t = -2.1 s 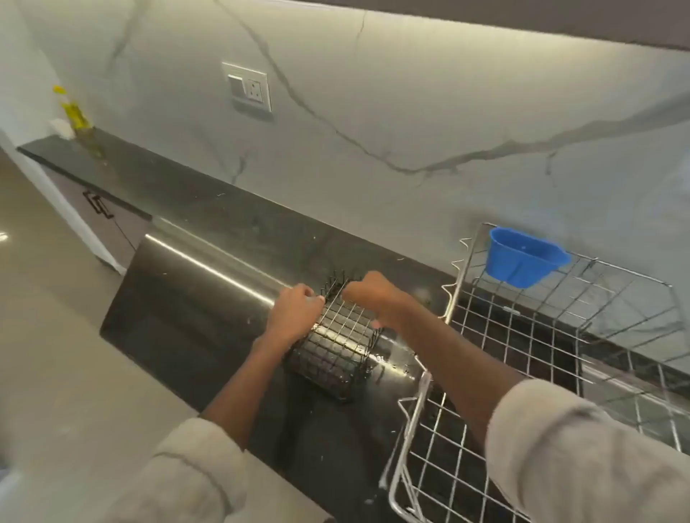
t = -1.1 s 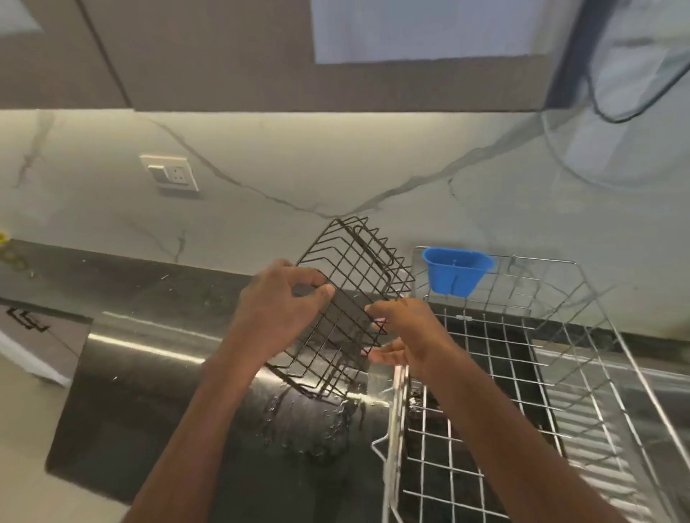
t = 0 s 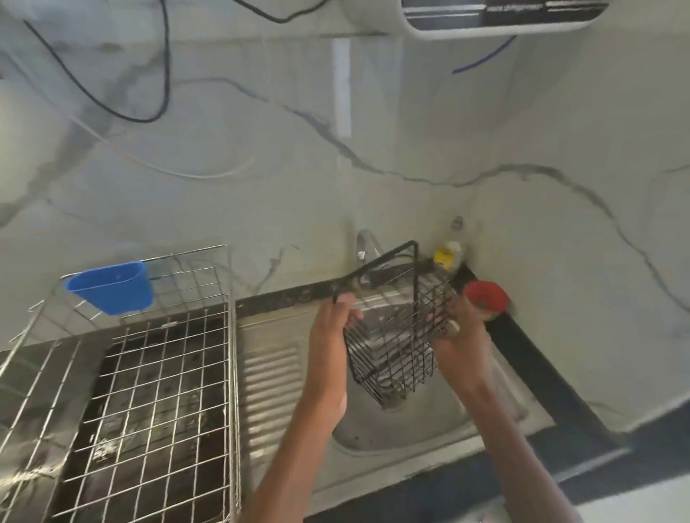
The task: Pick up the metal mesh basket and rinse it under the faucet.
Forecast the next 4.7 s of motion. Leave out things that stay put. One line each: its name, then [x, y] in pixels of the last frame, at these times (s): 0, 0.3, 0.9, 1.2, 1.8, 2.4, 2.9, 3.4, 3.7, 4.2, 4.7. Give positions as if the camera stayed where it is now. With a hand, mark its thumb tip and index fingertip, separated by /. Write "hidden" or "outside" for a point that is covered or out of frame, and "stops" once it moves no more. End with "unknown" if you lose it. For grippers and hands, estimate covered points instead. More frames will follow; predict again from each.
black wire mesh basket: [395, 326] [379, 347] [405, 328] [409, 323] [410, 327] [402, 330] [398, 320] [383, 321] [401, 315] stops
left hand: [353, 304]/[362, 310] [324, 338]/[335, 339] [361, 300]/[367, 308] [362, 274]/[366, 282] [356, 289]/[359, 302] [365, 304]/[363, 305] [377, 306]/[378, 294] [360, 300]/[356, 295] [380, 330]/[365, 320] [382, 361]/[363, 331] [421, 352]/[390, 321]
right hand: [430, 342]/[433, 304] [418, 355]/[414, 327] [428, 341]/[426, 324] [428, 333]/[430, 321] [423, 336]/[423, 325] [422, 344]/[414, 323] [418, 296]/[410, 289] [401, 297]/[389, 295] [416, 299]/[403, 295] stops

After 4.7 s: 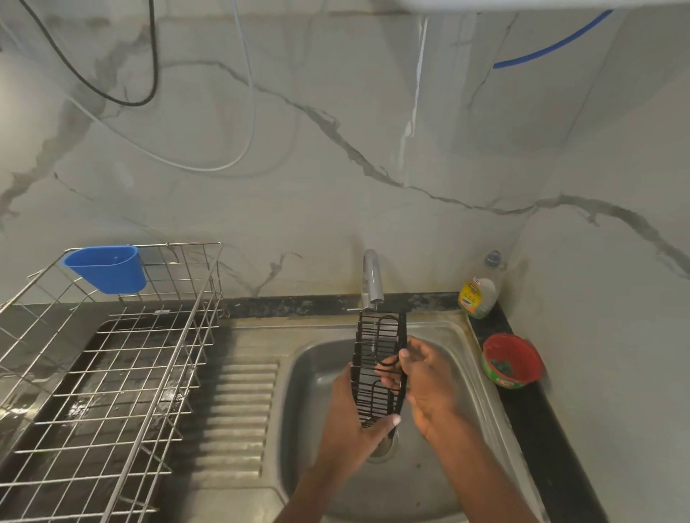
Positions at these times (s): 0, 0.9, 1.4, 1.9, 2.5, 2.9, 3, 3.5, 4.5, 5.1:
black wire mesh basket: [378, 367] [355, 361] [368, 353] [412, 358] [413, 367] [400, 357] [404, 356] [411, 364] [348, 365] [393, 372]
left hand: [398, 416]/[372, 367] [354, 392]/[336, 352] [338, 352]/[336, 322] [369, 335]/[374, 322] [371, 334]/[381, 310] [358, 353]/[367, 327] [352, 362]/[358, 337] [358, 367]/[360, 336] [318, 379]/[312, 377] [354, 342]/[359, 339]
right hand: [404, 354]/[396, 343] [384, 345]/[383, 314] [403, 349]/[402, 311] [435, 369]/[451, 325] [429, 377]/[454, 334] [414, 387]/[434, 343] [407, 381]/[436, 338] [422, 387]/[445, 344] [377, 345]/[367, 310] [417, 367]/[427, 328]

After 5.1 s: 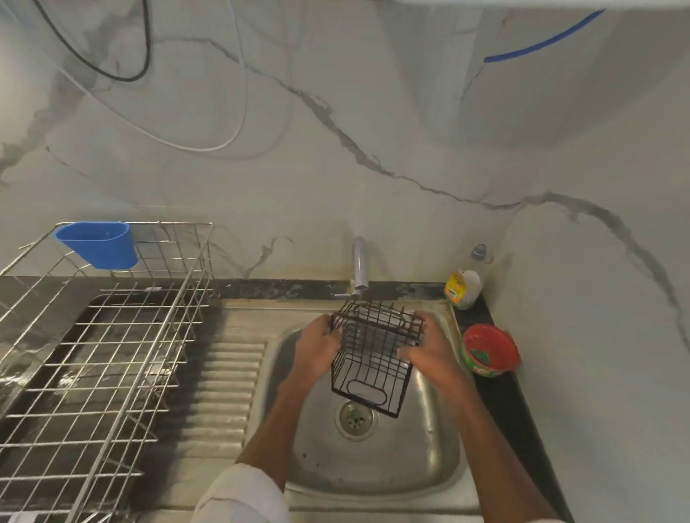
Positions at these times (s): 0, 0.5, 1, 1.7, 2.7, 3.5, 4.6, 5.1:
black wire mesh basket: [374, 356] [370, 355] [364, 372] [341, 363] [376, 365] [412, 333] [347, 324] [316, 350]
left hand: [339, 326]/[344, 323] [348, 322]/[352, 313] [336, 339]/[340, 343] [304, 320]/[315, 335] [353, 332]/[366, 327] [367, 357]/[376, 342] [275, 347]/[290, 342] [272, 374]/[285, 377]
right hand: [397, 352]/[410, 316] [360, 349]/[398, 327] [423, 319]/[417, 342] [365, 328]/[365, 342] [395, 351]/[428, 313] [411, 367]/[458, 335] [404, 322]/[399, 319] [358, 296]/[347, 297]

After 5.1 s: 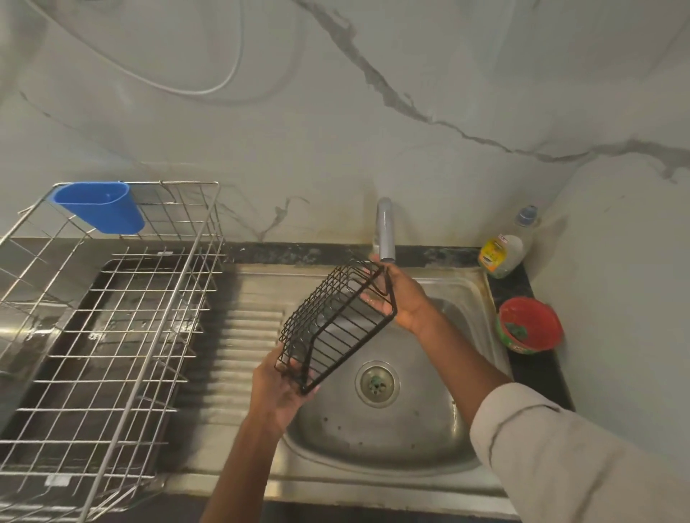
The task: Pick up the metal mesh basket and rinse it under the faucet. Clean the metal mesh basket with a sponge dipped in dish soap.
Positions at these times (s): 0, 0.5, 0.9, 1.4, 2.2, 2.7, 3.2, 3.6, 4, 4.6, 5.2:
black wire mesh basket: [335, 324] [392, 338] [427, 331] [413, 361] [396, 367] [373, 362] [414, 364] [428, 358] [423, 361] [408, 366] [399, 348]
left hand: [290, 348]/[303, 350] [337, 358]/[346, 349] [364, 298]/[386, 302] [333, 248]/[355, 265] [337, 327]/[356, 342] [323, 321]/[346, 327] [414, 325]/[424, 330] [416, 322]/[429, 326] [416, 326]/[429, 334] [401, 330]/[413, 339] [389, 315]/[401, 322]
right hand: [381, 266]/[369, 266] [449, 300]/[436, 292] [482, 301]/[482, 323] [435, 333]/[458, 361] [483, 332]/[455, 353] [447, 356]/[438, 359] [511, 327]/[509, 323] [509, 320]/[515, 310] [512, 320]/[521, 313] [513, 321]/[517, 313] [512, 323]/[516, 310]

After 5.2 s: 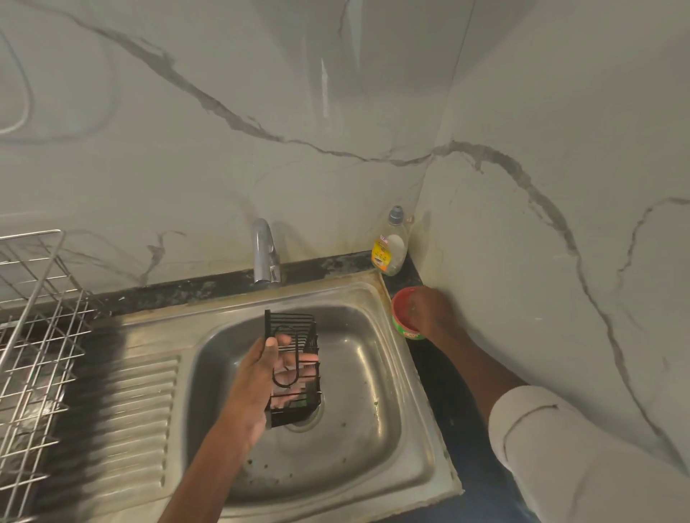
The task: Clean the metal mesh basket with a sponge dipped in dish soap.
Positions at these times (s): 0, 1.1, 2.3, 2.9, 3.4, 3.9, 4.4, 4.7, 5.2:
black wire mesh basket: [292, 368] [290, 376] [293, 380] [281, 382] [280, 391] [263, 391] [269, 392] [275, 394] [275, 391]
small green sponge: hidden [288, 349] [285, 353] [281, 342] [257, 363] [255, 363] [263, 353] [260, 342] [271, 344]
left hand: [275, 336]/[292, 341] [236, 337]/[307, 324] [221, 342]/[283, 321] [205, 345]/[286, 338] [245, 347]/[297, 351] [260, 348]/[289, 353] [266, 353]/[294, 353] [274, 351]/[304, 351] [270, 350]/[302, 353]
right hand: [407, 314]/[410, 302] [298, 343]/[281, 341] [290, 364]/[275, 366] [275, 355]/[252, 344] [260, 351]/[249, 354] [268, 352]/[245, 343] [263, 350]/[250, 345] [279, 335]/[259, 330] [292, 341]/[263, 348]

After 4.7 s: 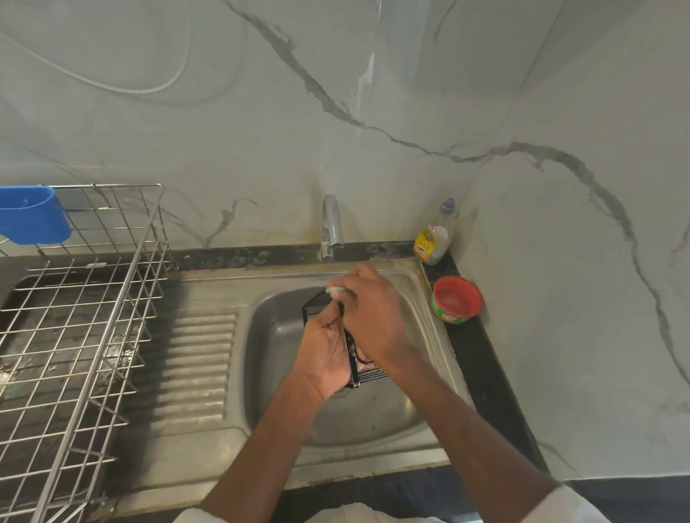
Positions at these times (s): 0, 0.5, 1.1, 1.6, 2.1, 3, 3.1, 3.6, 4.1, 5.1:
black wire mesh basket: [348, 338] [348, 336] [361, 338] [360, 340] [342, 342] [333, 332] [327, 334] [331, 340] [323, 335] [322, 332]
small green sponge: [337, 293] [349, 295] [377, 290] [380, 301] [340, 318] [364, 343] [356, 347] [346, 329] [341, 361] [349, 336]
left hand: [350, 302]/[376, 304] [344, 301]/[375, 306] [346, 294]/[379, 303] [323, 291]/[355, 286] [307, 296]/[338, 288] [284, 296]/[340, 292] [289, 295]/[342, 294] [304, 296]/[336, 285] [294, 295]/[332, 289] [280, 299]/[326, 284]
right hand: [356, 288]/[340, 282] [368, 294]/[346, 295] [388, 302]/[370, 282] [382, 308]/[366, 295] [341, 303]/[333, 310] [372, 348]/[357, 343] [361, 345]/[349, 337] [344, 325]/[334, 331] [349, 356]/[337, 356] [362, 338]/[349, 334]

